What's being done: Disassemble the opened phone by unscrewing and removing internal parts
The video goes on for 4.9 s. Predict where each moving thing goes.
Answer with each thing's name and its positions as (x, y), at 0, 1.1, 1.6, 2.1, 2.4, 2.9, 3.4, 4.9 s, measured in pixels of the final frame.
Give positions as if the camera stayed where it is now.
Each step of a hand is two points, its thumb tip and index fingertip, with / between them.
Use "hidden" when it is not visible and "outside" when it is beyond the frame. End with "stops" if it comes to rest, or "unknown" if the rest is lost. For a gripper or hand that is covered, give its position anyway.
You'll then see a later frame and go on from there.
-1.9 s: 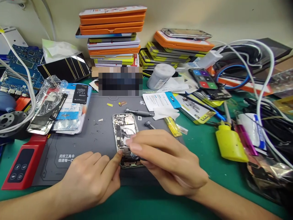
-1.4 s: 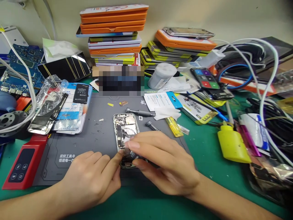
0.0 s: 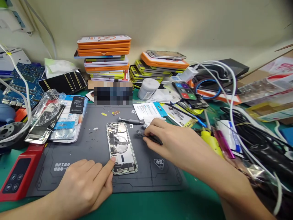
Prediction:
dark gray precision screwdriver: (154, 138) hidden hidden (158, 146) stops
gray precision screwdriver: (132, 122) (127, 121) (100, 144) (83, 154) (85, 150) (128, 142) (127, 140) (136, 149)
dark gray precision screwdriver: (143, 135) hidden hidden (142, 149) (142, 149) hidden hidden hidden
left hand: (109, 171)/(116, 161) (115, 196)/(116, 188) (113, 197)/(105, 199) (112, 194)/(106, 197) (110, 194)/(106, 198) (115, 174)/(109, 179) (111, 165)/(118, 167) (110, 163)/(117, 170)
right hand: (147, 136)/(150, 140) (130, 123)/(127, 119) (103, 147)/(100, 137) (86, 155)/(80, 153) (86, 152)/(83, 145) (124, 141)/(129, 121) (122, 140)/(129, 123) (128, 156)/(140, 125)

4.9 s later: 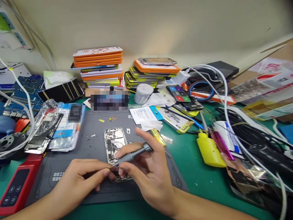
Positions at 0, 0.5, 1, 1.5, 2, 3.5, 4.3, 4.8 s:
gray precision screwdriver: (131, 156) (126, 149) (124, 149) (125, 149) (124, 149) (124, 150) (126, 154) (117, 158)
left hand: (108, 171)/(115, 178) (107, 168)/(117, 169) (109, 172)/(117, 170) (107, 170)/(119, 167) (108, 170)/(119, 167) (110, 173)/(120, 171) (116, 205)/(118, 195) (117, 203)/(119, 195)
right hand: (123, 164)/(133, 132) (125, 151)/(133, 131) (125, 149)/(130, 129) (125, 149)/(131, 129) (125, 150)/(129, 129) (124, 150)/(127, 130) (118, 160)/(128, 142) (117, 163)/(112, 146)

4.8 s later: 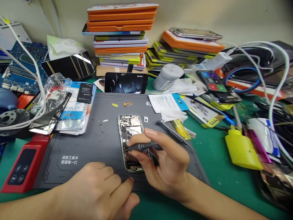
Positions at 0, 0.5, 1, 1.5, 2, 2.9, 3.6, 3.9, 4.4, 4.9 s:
gray precision screwdriver: (143, 147) (140, 145) (134, 149) (133, 147) hidden hidden (140, 145) (142, 146) (140, 147) (138, 147)
left hand: (135, 194)/(134, 184) (135, 192)/(132, 184) (135, 193)/(133, 186) (131, 189)/(132, 185) (114, 149)/(102, 158) (87, 128)/(92, 125) (92, 129)/(93, 129) (94, 128)/(90, 127) (90, 127)/(91, 126) (96, 133)/(101, 128)
right hand: (136, 152)/(146, 132) (136, 150)/(143, 130) (144, 151)/(123, 141) (146, 149)/(125, 137) (146, 149)/(125, 139) (150, 151)/(129, 142) (141, 150)/(133, 132) (142, 151)/(135, 135) (142, 153)/(134, 136) (141, 152)/(132, 133)

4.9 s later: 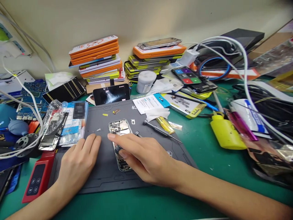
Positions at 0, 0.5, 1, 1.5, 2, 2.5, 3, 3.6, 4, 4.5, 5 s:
gray precision screwdriver: (118, 149) (119, 148) (133, 135) (140, 129) (136, 129) (132, 131) (132, 132) (123, 134) (104, 143) (101, 142) (101, 142)
left hand: (91, 143)/(97, 138) (91, 143)/(96, 141) (110, 159)/(112, 163) (116, 162)/(122, 161) (118, 159)/(121, 159) (118, 160)/(120, 160) (117, 161)/(120, 163) (119, 165)/(120, 162) (114, 162)/(115, 166) (112, 163)/(113, 171) (112, 163)/(114, 168)
right hand: (125, 152)/(108, 138) (125, 152)/(108, 139) (136, 130)/(130, 114) (144, 122)/(140, 104) (140, 123)/(136, 105) (136, 125)/(131, 109) (134, 127)/(130, 112) (126, 139)/(122, 138) (114, 152)/(105, 157) (112, 151)/(105, 158) (115, 153)/(107, 160)

